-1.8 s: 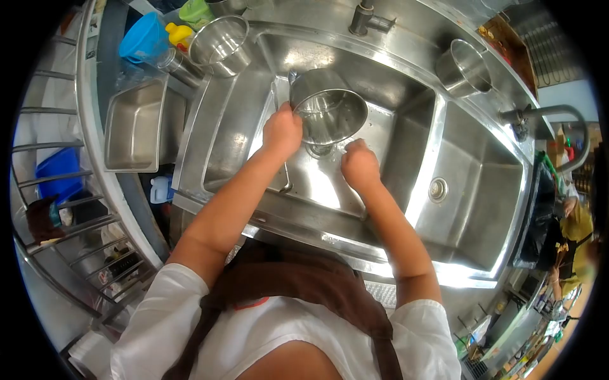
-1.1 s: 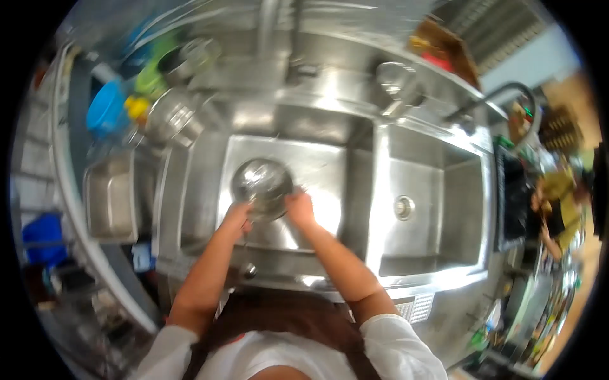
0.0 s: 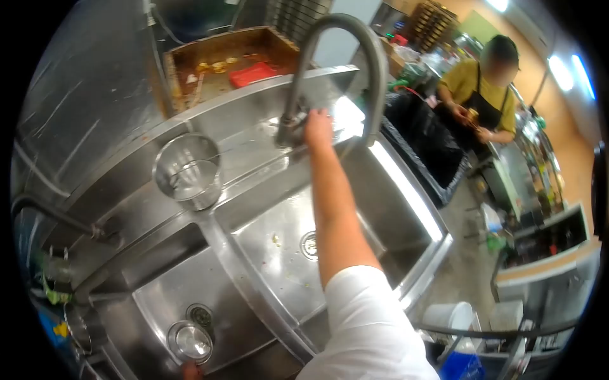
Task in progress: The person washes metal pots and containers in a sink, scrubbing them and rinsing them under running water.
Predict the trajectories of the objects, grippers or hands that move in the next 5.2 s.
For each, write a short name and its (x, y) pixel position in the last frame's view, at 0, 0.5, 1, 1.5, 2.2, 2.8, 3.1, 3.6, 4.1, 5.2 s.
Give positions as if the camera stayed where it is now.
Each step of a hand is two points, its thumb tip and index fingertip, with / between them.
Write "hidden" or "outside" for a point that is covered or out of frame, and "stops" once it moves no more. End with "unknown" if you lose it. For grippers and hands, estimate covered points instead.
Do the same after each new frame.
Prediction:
small steel pot: (189, 342) (190, 336) (190, 329) (196, 331) (203, 335) (196, 338) (194, 339) (195, 337) (165, 329) (154, 311)
long-handled metal spoons: hidden hidden hidden hidden outside (173, 346) (169, 340) (174, 344) (190, 378) (191, 360)
steel wool scrubber: (319, 120) (281, 218) (176, 334) hidden hidden (204, 339) (195, 332) (200, 336) (223, 291) (223, 291)
left hand: (193, 357)/(195, 361) (186, 350)/(191, 354) (186, 348)/(190, 350) (189, 349)/(188, 349) (188, 343)/(189, 345) (181, 345)/(181, 346) (179, 346)/(178, 345) (183, 347)/(185, 349) (171, 348)/(174, 353) (167, 330)/(171, 334)
right hand: (310, 126)/(313, 115) (297, 234)/(296, 214) (184, 356)/(176, 345) (188, 333)/(189, 327) (199, 348)/(200, 342) (193, 345)/(198, 341) (196, 339)/(194, 335) (188, 349)/(196, 344) (162, 290)/(162, 262) (126, 259)/(130, 238)

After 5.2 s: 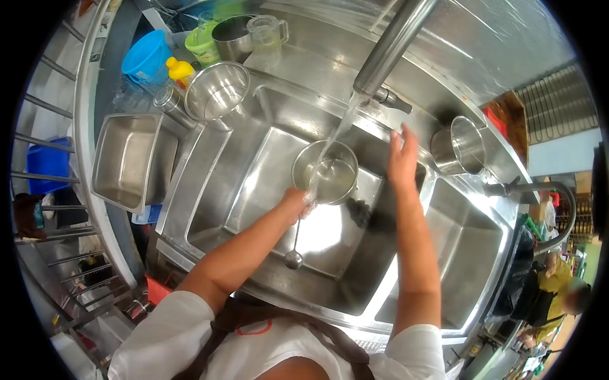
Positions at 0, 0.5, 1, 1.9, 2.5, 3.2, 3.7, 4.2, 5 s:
small steel pot: (324, 172) (325, 202) (298, 211) (283, 193) (291, 184) (303, 173) (303, 173) (322, 196) (303, 206)
long-handled metal spoons: (298, 231) (274, 250) (234, 224) (256, 251) (255, 235) (253, 177) (268, 154) (264, 239) (250, 236)
left hand: (314, 193)/(313, 199) (305, 210)/(299, 217) (238, 199)/(245, 199) (262, 206)/(254, 197) (261, 192)/(256, 181) (271, 192)/(263, 170) (269, 178)/(267, 152) (294, 198)/(285, 198) (278, 198)/(269, 193)
right hand: (393, 133)/(404, 126) (333, 221)/(329, 221) (309, 224)/(304, 223) (300, 199)/(303, 197) (310, 193)/(316, 183) (318, 175)/(320, 172) (325, 197)/(330, 180) (324, 212)/(318, 213) (303, 215)/(299, 198)

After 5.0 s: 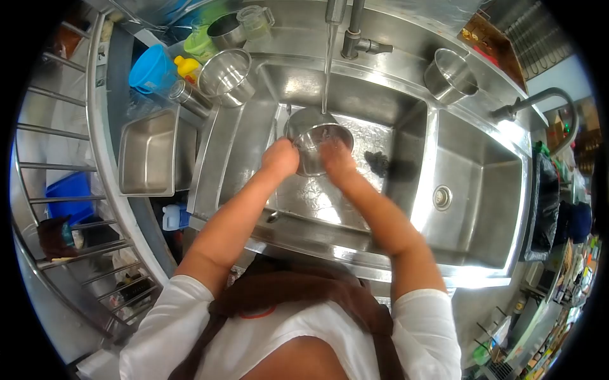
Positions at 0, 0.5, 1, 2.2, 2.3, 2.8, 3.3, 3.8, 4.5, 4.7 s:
small steel pot: (317, 141) (316, 143) (314, 153) (372, 182) (370, 179) (363, 169) (364, 177) stops
long-handled metal spoons: (276, 188) (270, 181) (274, 130) (324, 124) (321, 123) (315, 144) (317, 140) (313, 129) (322, 150) (322, 145)
left hand: (295, 146)/(287, 146) (289, 145)/(282, 147) (290, 146)/(283, 147) (327, 112)/(329, 111) (320, 116)/(321, 115) (313, 138)/(322, 137) (324, 138)/(324, 142) (314, 142)/(309, 134) (326, 157)/(328, 159) (327, 152)/(328, 156)
right hand: (322, 163)/(315, 149) (308, 174)/(303, 168) (316, 180)/(312, 177) (366, 200)/(370, 192) (365, 197)/(369, 189) (354, 183)/(356, 177) (352, 187)/(357, 181) (334, 133)/(339, 124) (328, 127)/(326, 132) (332, 126)/(330, 131)

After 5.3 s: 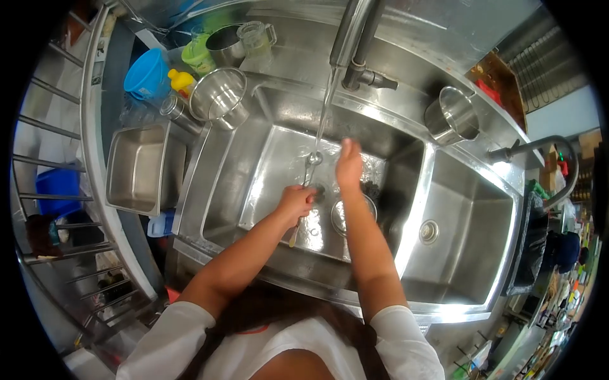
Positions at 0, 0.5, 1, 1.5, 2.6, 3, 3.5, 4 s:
long-handled metal spoons: (306, 184) (307, 176) (307, 172) (307, 180) (315, 209) (316, 190) (349, 223) (362, 225)
left hand: (313, 190)/(314, 194) (313, 185)/(309, 192) (313, 180)/(315, 183) (310, 190)/(313, 194) (311, 178)/(309, 181) (318, 161)/(318, 162) (326, 189)/(323, 194) (339, 217)/(336, 219)
right hand: (345, 141)/(349, 143) (387, 73)/(383, 75) (370, 103)/(376, 101) (318, 158)/(315, 167) (315, 196)/(311, 197) (317, 199)/(311, 203) (351, 233)/(353, 227) (361, 241)/(363, 234)

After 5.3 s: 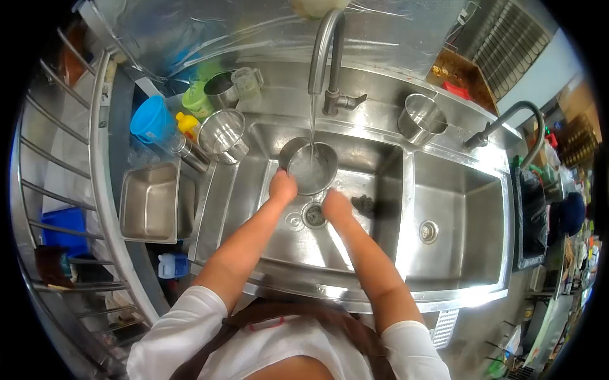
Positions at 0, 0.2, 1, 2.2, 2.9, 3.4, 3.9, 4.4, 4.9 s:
small steel pot: (309, 165) (308, 165) (310, 172) (308, 171) (311, 166) (310, 163) (315, 167) (318, 168) (321, 170)
long-handled metal spoons: (324, 182) (326, 179) (368, 188) (337, 153) (338, 152) (342, 150) (343, 146) (353, 151) (346, 167)
left hand: (291, 176)/(286, 175) (290, 176)/(285, 172) (304, 189)/(311, 191) (303, 200)/(316, 202) (305, 198)/(314, 201) (305, 194)/(316, 199) (308, 197)/(320, 201) (308, 196)/(321, 200) (302, 189)/(304, 197)
right hand: (329, 197)/(329, 196) (329, 197)/(329, 194) (373, 205)/(371, 212) (327, 166)/(332, 170) (334, 165)/(338, 167) (334, 162)/(339, 165) (336, 161)/(340, 163) (340, 162)/(350, 166) (339, 172)/(334, 184)

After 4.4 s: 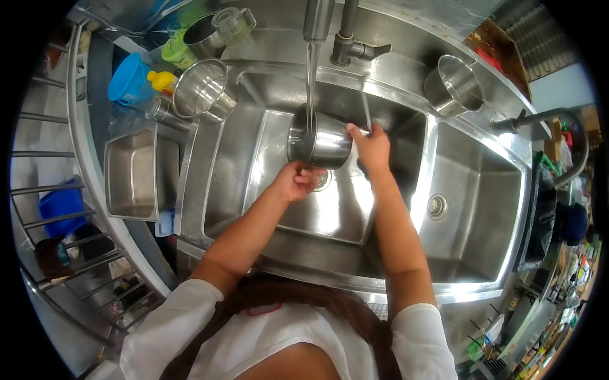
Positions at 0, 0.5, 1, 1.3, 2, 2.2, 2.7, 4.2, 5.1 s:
small steel pot: (319, 138) (319, 139) (321, 156) (323, 157) (316, 141) (313, 141) (313, 156) (311, 164) (337, 159)
long-handled metal spoons: (366, 112) (355, 130) (361, 130) (469, 94) (475, 101) stops
steel wool scrubber: (371, 168) (371, 168) (371, 168) (371, 168) (371, 168) (371, 168) (317, 138) (333, 143) (364, 144)
left hand: (307, 164)/(321, 170) (300, 153)/(302, 161) (312, 138)/(314, 142) (312, 141)/(313, 143) (302, 130)/(308, 133) (302, 132)/(306, 132) (299, 130)/(311, 138) (300, 133)/(304, 149) (315, 146)/(313, 157)
right hand: (349, 128)/(360, 132) (346, 138)/(339, 151) (371, 148)/(366, 152) (480, 120)/(482, 125) (363, 175)/(368, 165) (353, 175)/(359, 167) (317, 149)/(314, 137) (330, 151)/(333, 142) (352, 134)/(344, 133)

